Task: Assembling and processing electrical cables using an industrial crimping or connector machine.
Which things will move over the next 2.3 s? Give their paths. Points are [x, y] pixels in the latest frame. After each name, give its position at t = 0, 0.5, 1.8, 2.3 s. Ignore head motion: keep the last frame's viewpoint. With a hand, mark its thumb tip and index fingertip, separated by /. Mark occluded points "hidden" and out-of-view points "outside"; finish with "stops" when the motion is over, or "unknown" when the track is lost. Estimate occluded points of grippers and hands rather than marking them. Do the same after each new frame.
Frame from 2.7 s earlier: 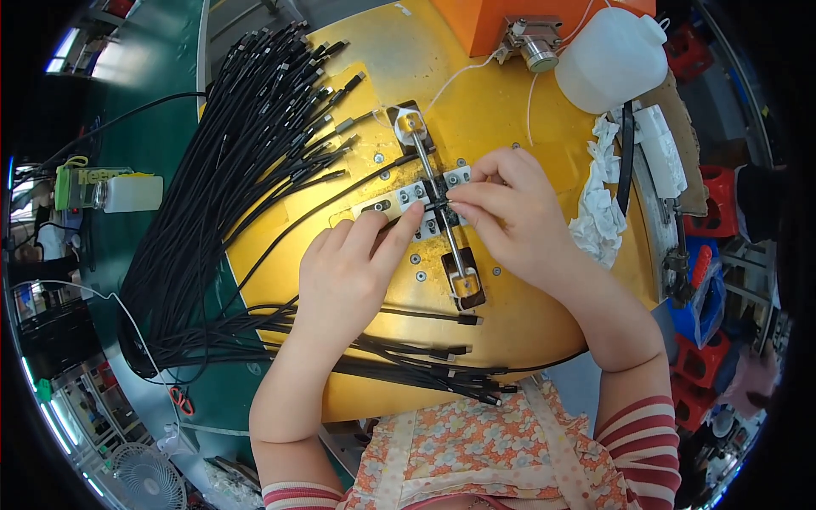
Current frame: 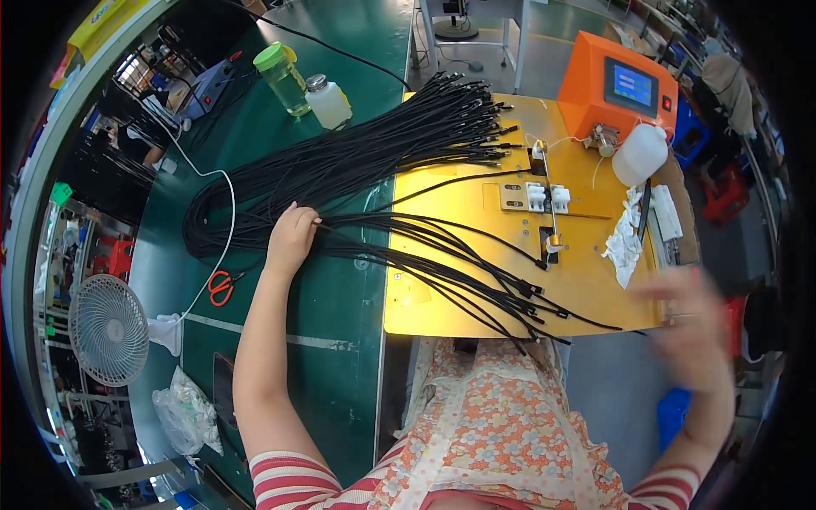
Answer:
black USB cable: hidden [557, 337] [601, 380] [701, 312]
left hand: [315, 226]/[316, 219] [326, 225]/[324, 220] [595, 285]/[587, 280] [657, 367]/[642, 381]
right hand: [645, 337]/[640, 301] [569, 380]/[588, 386] [600, 404]/[551, 405] unknown

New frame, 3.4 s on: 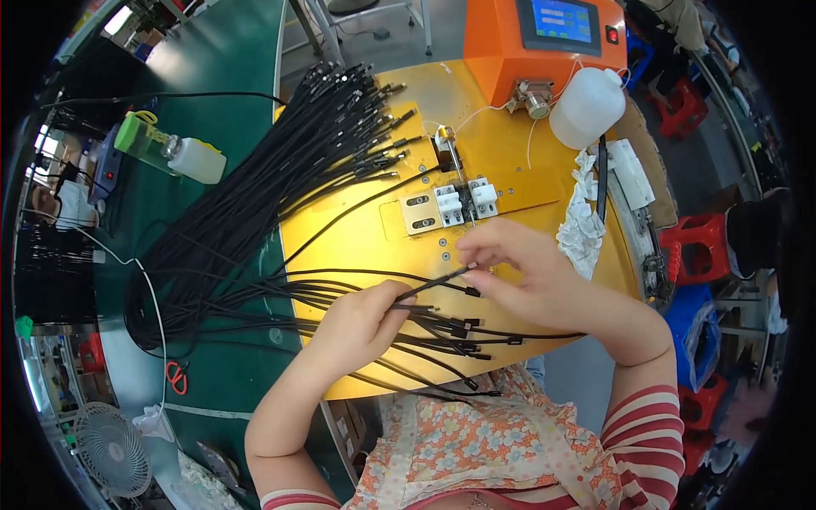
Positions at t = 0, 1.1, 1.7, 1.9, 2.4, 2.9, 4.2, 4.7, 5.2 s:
black USB cable: [431, 283] [458, 219] [458, 209] [460, 208] [457, 202] [450, 196] hidden hidden hidden
black USB cable: [535, 335] [535, 335] [535, 335] [535, 335] [535, 335] [540, 339] hidden hidden [530, 414]
left hand: [406, 310]/[405, 287] [441, 245]/[439, 210] [439, 231]/[449, 201] [429, 233]/[449, 206] [424, 227]/[447, 202] [421, 219]/[447, 196] [188, 267]/[182, 258] [232, 315]/[219, 301] [390, 386]/[387, 383]
right hand: [465, 286]/[455, 269] [499, 217]/[500, 208] [478, 216]/[480, 208] [480, 211]/[480, 205] [527, 265]/[523, 252] [584, 341]/[577, 324] unknown

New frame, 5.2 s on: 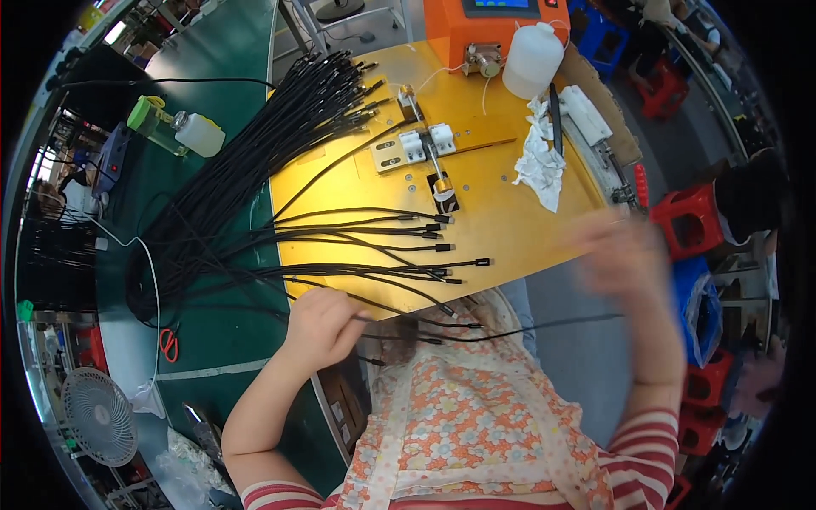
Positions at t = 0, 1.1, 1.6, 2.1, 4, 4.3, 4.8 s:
black USB cable: [510, 333] [428, 334] [430, 330] [449, 329] [279, 16] [315, 173] [420, 153]
left hand: [366, 318]/[363, 313] [392, 307]/[396, 269] [324, 305]/[310, 279] [434, 352]/[422, 321] [160, 197]/[164, 212] [180, 210]/[160, 191] [410, 185]/[414, 159]
right hand: [638, 245]/[599, 238] [541, 324]/[536, 302] [484, 330]/[483, 317] [474, 338]/[475, 324] unknown

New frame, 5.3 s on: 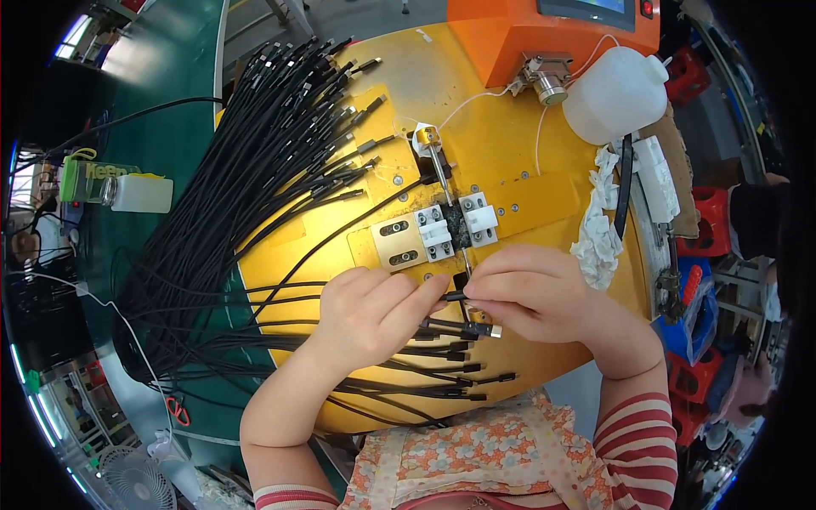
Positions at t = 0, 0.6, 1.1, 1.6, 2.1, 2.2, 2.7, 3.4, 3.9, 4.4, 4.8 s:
black USB cable: [449, 298] [431, 279] [374, 328] [424, 285] [438, 288] [438, 286] [438, 282] [446, 266] [442, 288] [447, 231] [445, 231]
black USB cable: [383, 204] [383, 204] [308, 202] [445, 262] [445, 232] [444, 233] [443, 232] [434, 234] hidden hidden hidden
left hand: [435, 299]/[440, 276] [411, 278]/[416, 254] [368, 297]/[355, 277] [404, 276]/[405, 252] [408, 274]/[424, 259] [407, 274]/[424, 258] [413, 275]/[431, 256] [411, 273]/[425, 245] [385, 299]/[418, 271] [395, 266]/[430, 231] [396, 263]/[432, 231]
right hand: [473, 306]/[470, 291] [476, 201]/[470, 192] [368, 202]/[356, 195] [495, 261]/[493, 244] [471, 236]/[466, 224] [474, 236]/[465, 223] [486, 273]/[464, 257] [483, 270]/[476, 261] [485, 285]/[482, 274] [471, 232]/[468, 223] [484, 242]/[474, 229]

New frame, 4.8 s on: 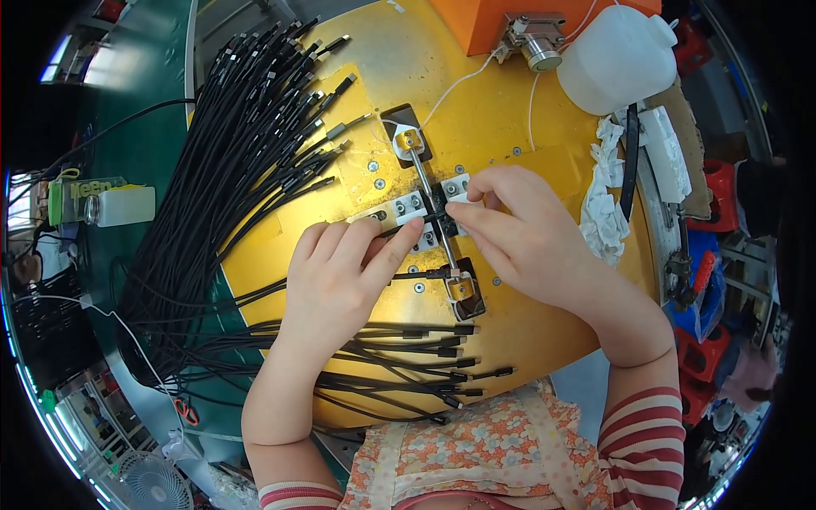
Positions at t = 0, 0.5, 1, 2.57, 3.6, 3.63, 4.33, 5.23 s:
black USB cable: [431, 218] [431, 262] [429, 294] [428, 217] hidden hidden hidden hidden
small bunch of black cables: [395, 366] [395, 366] [395, 366] [395, 366] [388, 393] [391, 387] stops
handful of black cables: hidden hidden hidden hidden hidden hidden [143, 219] [364, 326]
left hand: [380, 255]/[416, 219] [376, 261]/[406, 223] [374, 310]/[389, 278] [389, 256]/[411, 220] [385, 366]/[385, 352] [371, 345]/[373, 331] [161, 245]/[154, 238] [323, 297]/[325, 281]
right hand: [475, 228]/[462, 215] [474, 266]/[467, 255] [481, 286]/[480, 281] [483, 239]/[458, 208] [491, 231]/[478, 217] [492, 230]/[479, 216] [491, 232]/[480, 215] [558, 372]/[621, 242]

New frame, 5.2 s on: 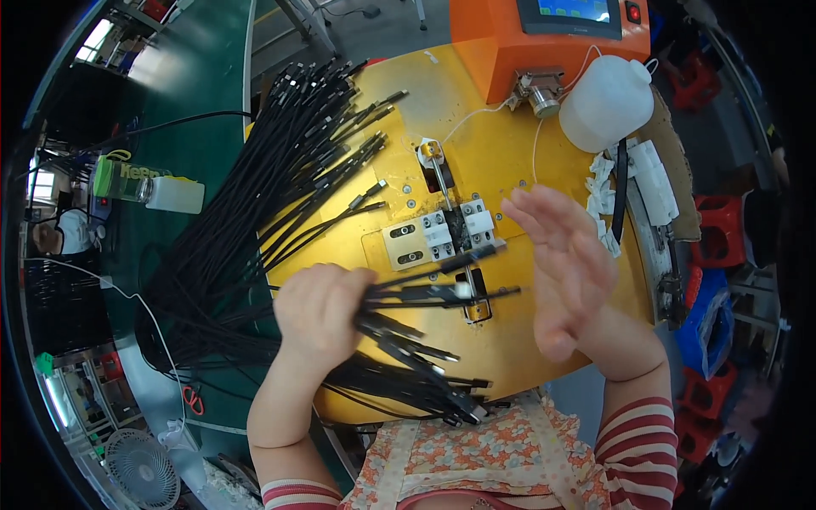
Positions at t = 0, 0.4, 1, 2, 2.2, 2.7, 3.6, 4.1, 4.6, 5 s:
handful of black cables: [389, 312] [426, 307] [423, 299] [428, 299] [426, 298] [419, 329] [423, 287] stops
left hand: [357, 287]/[362, 270] [410, 287]/[429, 259] [415, 273]/[424, 260] [419, 271]/[426, 260] [416, 269]/[426, 253] [393, 320]/[425, 274] [408, 268]/[432, 236] [412, 265]/[435, 236] [409, 264]/[434, 236] [396, 272]/[426, 238]
right hand: [543, 339]/[575, 224] [512, 327]/[440, 268] [475, 236]/[471, 230] [475, 291]/[464, 278] [479, 284]/[467, 271] [479, 287]/[477, 277] [472, 237]/[471, 228] [493, 254]/[481, 236] [486, 275]/[484, 264] [491, 278]/[493, 269]

